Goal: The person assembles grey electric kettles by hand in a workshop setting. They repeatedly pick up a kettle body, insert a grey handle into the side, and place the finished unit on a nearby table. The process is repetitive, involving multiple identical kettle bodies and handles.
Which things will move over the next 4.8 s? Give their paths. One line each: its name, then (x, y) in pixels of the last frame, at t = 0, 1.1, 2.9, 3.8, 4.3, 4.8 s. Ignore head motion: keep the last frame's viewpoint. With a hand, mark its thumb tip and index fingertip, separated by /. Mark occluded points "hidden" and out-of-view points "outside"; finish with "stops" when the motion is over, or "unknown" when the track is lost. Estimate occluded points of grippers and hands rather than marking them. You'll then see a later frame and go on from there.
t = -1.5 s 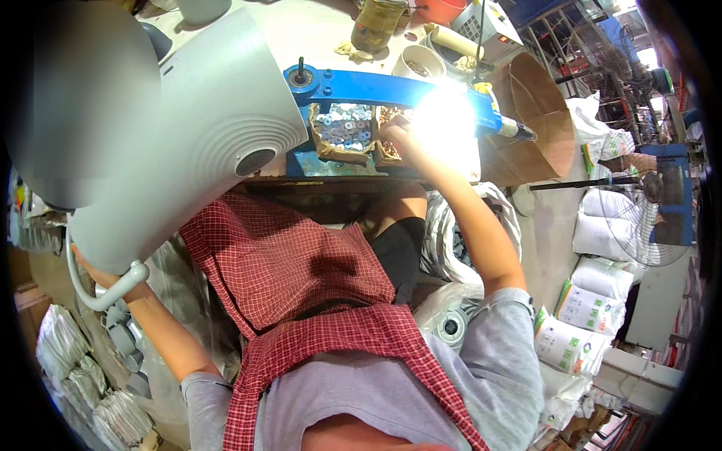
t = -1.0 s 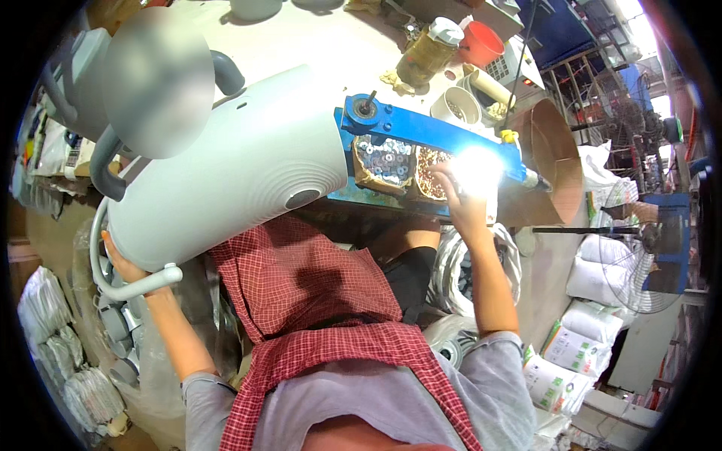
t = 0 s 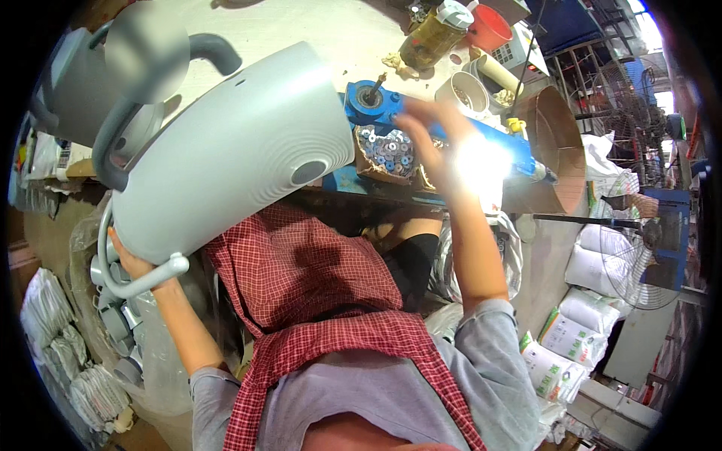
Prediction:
grey kettle body with dark side handle: (231, 156) (258, 142) (289, 130) (257, 100) (231, 186) (314, 243)
round grey kettle base: hidden hidden hidden (477, 358) (450, 341) (517, 317)
left hand: (113, 233)/(126, 208) (113, 204)/(133, 181) (144, 148)/(170, 147) (208, 130)/(224, 135) (176, 183)/(197, 180) (157, 232)/(184, 217)
right hand: (402, 117)/(409, 107) (415, 113)/(423, 80) (387, 64)/(389, 31) (405, 178)/(425, 157) (434, 345)/(443, 335) (434, 315)/(488, 267)

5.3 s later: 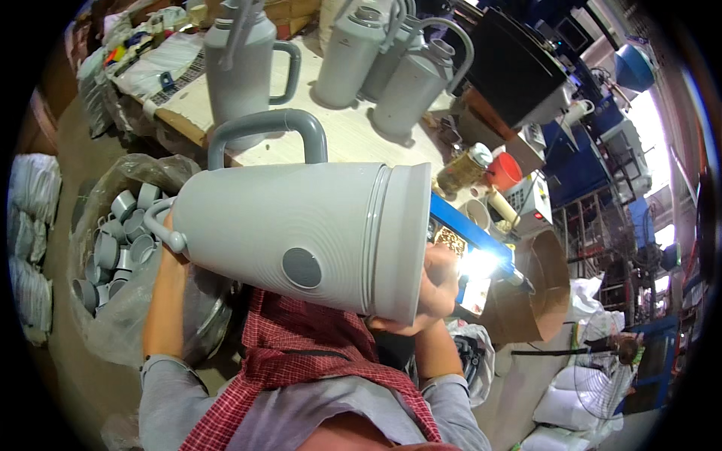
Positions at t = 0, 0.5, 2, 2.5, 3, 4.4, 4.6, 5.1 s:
grey kettle body with dark side handle: (282, 231) (220, 200) (306, 99) (286, 67) (288, 61) stops
assembled grey kettle: (240, 73) (240, 73) (238, 78) (229, 52) (224, 60) stops
grey kettle body with loop handle: (347, 62) (347, 62) (347, 62) (347, 62) hidden (337, 200) (302, 284) (279, 273)
round grey kettle base: (400, 242) (342, 190) (288, 158) (280, 106) stops
left hand: (169, 187)/(192, 183) (102, 209)/(118, 197) (223, 76)/(197, 66) (229, 84)/(204, 75) (232, 119)/(228, 114) (295, 193)/(211, 95) (285, 250)/(257, 181) (185, 214)/(189, 230)
right hand: (369, 312)/(401, 263) (461, 183)/(416, 124) (356, 93)/(367, 94) (321, 40)/(333, 39) (379, 57)/(391, 44) (312, 98)/(317, 75) (317, 202)/(293, 166) (385, 213)/(385, 192)

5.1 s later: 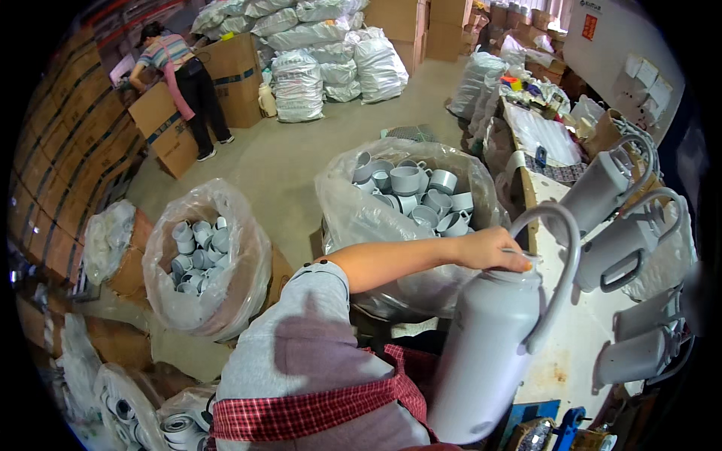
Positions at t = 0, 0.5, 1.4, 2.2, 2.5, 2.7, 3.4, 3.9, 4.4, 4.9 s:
grey kettle body with loop handle: (485, 355) (480, 359) (501, 319) (523, 304) (523, 310) (515, 320) (516, 334) (515, 338) (540, 368) (531, 449)
left hand: (523, 269)/(505, 273) (464, 269)/(458, 284) (485, 230)/(492, 242) (494, 224)/(500, 229) (495, 231)/(501, 235) (494, 231)/(500, 236) (500, 238)/(504, 249) (498, 242)/(504, 252) (558, 272)/(560, 280) (570, 375)/(560, 384)
right hand: (556, 405)/(570, 395) (534, 427)/(541, 423) (588, 417)/(585, 417) (522, 440)/(525, 437) (521, 438)/(521, 439) (518, 439)/(521, 437) (572, 439)/(578, 440) (583, 418)/(593, 415) outside outside

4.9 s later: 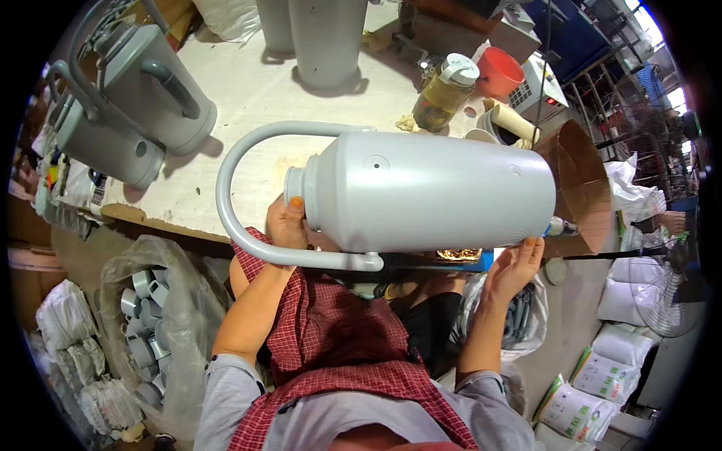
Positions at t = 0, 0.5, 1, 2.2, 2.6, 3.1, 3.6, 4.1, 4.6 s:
grey kettle body with loop handle: (429, 192) (431, 198) (368, 180) (396, 164) (423, 193) (388, 194) (371, 196) stops
dark grey side handle: hidden hidden hidden (532, 301) (551, 267) (448, 185) (412, 156) (408, 158) (405, 160)
left hand: (295, 201)/(316, 196) (295, 198)/(315, 200) (244, 167)/(258, 154) (280, 179)/(280, 165) (287, 175)/(303, 180) (304, 189)/(318, 200) (311, 189)/(319, 200) (315, 189)/(321, 200) (315, 190)/(322, 205)
right hand: (532, 238)/(529, 229) (525, 240)/(526, 232) (505, 299)/(512, 294) (532, 310)/(544, 305) (553, 268)/(570, 262) (475, 201)/(466, 183) (420, 170)/(389, 140) (414, 170)/(387, 146) (413, 173)/(384, 147)

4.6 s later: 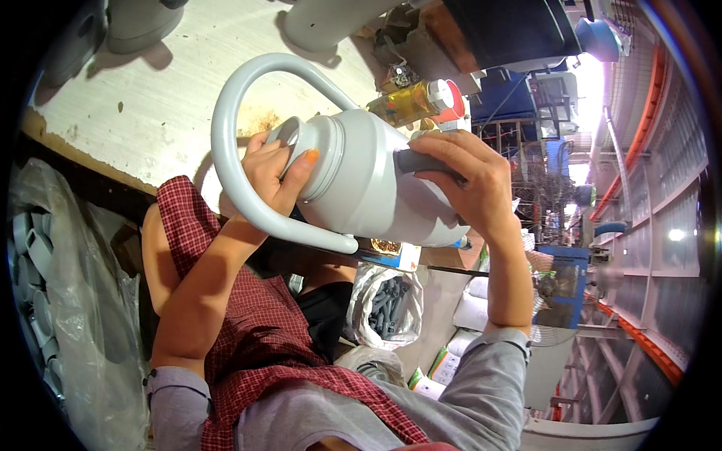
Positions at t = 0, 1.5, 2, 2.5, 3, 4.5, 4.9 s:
grey kettle body with loop handle: (375, 180) (184, 211) (185, 190) (164, 201) (177, 198) (294, 181) (297, 181)
dark grey side handle: (429, 162) (134, 82) (130, 60) (93, 70) (121, 75) (316, 58) (304, 57)
left hand: (315, 154)/(297, 171) (30, 277)/(47, 242) (29, 273)/(46, 238) unknown
right hand: (425, 174)/(420, 145) (394, 230)/(399, 220) (380, 149)/(385, 150) (352, 213)/(351, 204) (365, 216)/(367, 209) (414, 122)/(423, 87) (417, 148)/(424, 106)

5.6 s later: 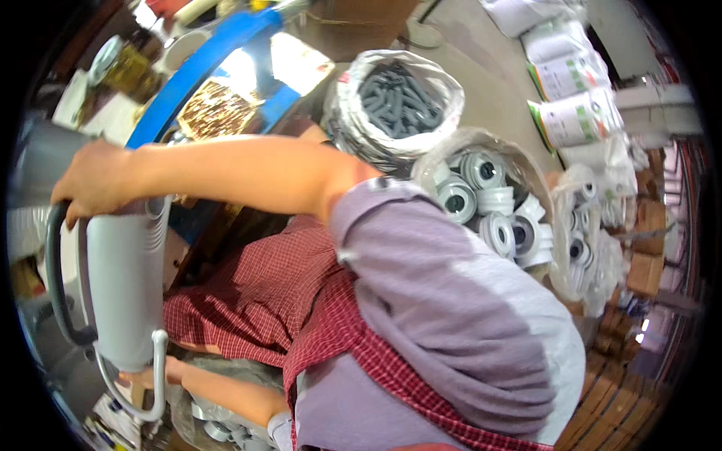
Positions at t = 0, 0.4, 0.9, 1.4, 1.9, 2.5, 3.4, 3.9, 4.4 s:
grey kettle body with loop handle: (126, 276) (100, 283) (168, 324) (220, 283) (195, 335) (118, 407) (88, 389) stops
grey kettle body with loop handle: (59, 160) (59, 160) (59, 160) (59, 160) (59, 160) (46, 172) (217, 332) (247, 297) (247, 298)
dark grey side handle: (54, 276) (32, 297) (89, 348) (131, 287) (112, 345) (76, 387) (68, 359) (65, 344) (65, 344)
round grey kettle base: hidden (464, 178) (439, 176) (245, 228) (156, 407) (134, 315) (128, 341) (126, 355) (126, 355)
left hand: (117, 370)/(116, 350) (116, 392)/(107, 364) (159, 418)/(149, 393) (180, 398)/(170, 372) (201, 419)/(190, 402) unknown
right hand: (74, 233)/(67, 210) (274, 166)/(271, 134) (444, 177)/(445, 165) (310, 241)/(283, 153) (238, 389)/(167, 394) unknown

